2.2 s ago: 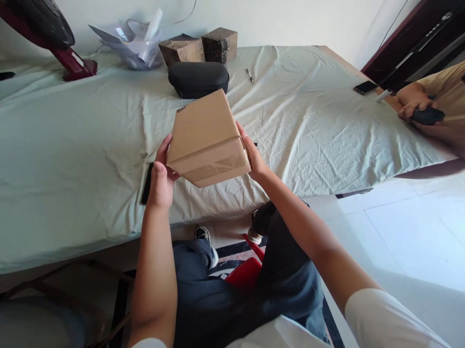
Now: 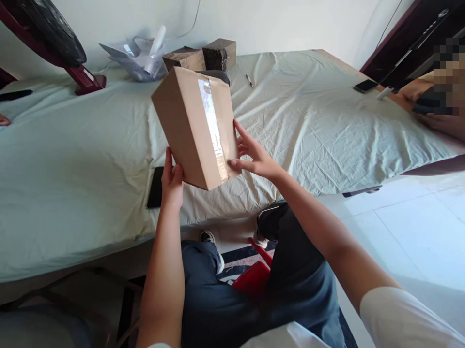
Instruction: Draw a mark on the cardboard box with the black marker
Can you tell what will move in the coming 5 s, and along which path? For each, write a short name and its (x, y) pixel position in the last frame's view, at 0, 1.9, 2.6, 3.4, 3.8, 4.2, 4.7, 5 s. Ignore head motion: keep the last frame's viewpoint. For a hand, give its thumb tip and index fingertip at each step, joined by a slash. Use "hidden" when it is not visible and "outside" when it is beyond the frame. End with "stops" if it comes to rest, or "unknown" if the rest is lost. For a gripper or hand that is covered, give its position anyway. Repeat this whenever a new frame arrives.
brown cardboard box: (198, 128) (207, 151) (205, 153) (202, 146) (199, 148) (193, 148) (190, 150) (187, 150)
black marker: (251, 145) (251, 145) (251, 145) (251, 145) (251, 145) (243, 147) (237, 148) (235, 147)
left hand: (180, 163)/(173, 147) (182, 161)/(192, 153) (187, 177)/(189, 153) (184, 188)/(183, 152) unknown
right hand: (230, 162)/(229, 120) (235, 183)/(235, 119) (225, 182)/(232, 115) unknown

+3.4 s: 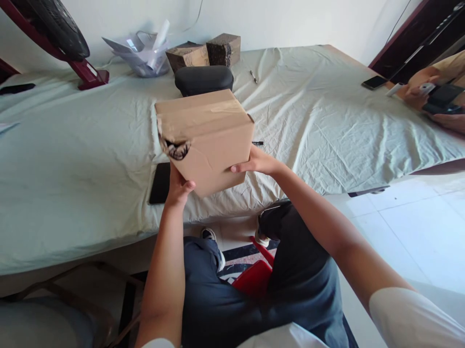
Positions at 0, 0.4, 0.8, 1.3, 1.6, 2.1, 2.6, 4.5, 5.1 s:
brown cardboard box: (206, 141) (203, 144) (196, 144) (193, 146) (190, 146) (190, 147) (190, 147) (211, 155) (211, 155)
black marker: (256, 143) (256, 143) (247, 144) (240, 145) (239, 144) (240, 146) (244, 147) (233, 145) (234, 144)

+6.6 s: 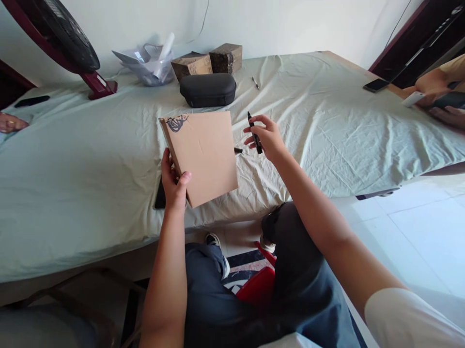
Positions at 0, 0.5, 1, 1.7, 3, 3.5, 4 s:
brown cardboard box: (201, 157) (191, 154) (191, 153) (194, 155) (198, 156) (199, 157) (191, 149)
black marker: (255, 133) (249, 150) (246, 151) (243, 149) hidden hidden hidden
black marker cap: (238, 151) (238, 151) (238, 151) (231, 141) hidden hidden hidden
left hand: (190, 175)/(167, 148) (180, 172)/(165, 151) (178, 171)/(166, 152) (182, 173)/(167, 152) (187, 178)/(165, 147) (188, 178)/(165, 146) (184, 188)/(173, 160)
right hand: (250, 130)/(250, 121) (254, 154)/(248, 152) (251, 155)/(245, 153) (237, 146)/(235, 145) (232, 132)/(243, 146) (233, 146)/(237, 151) unknown

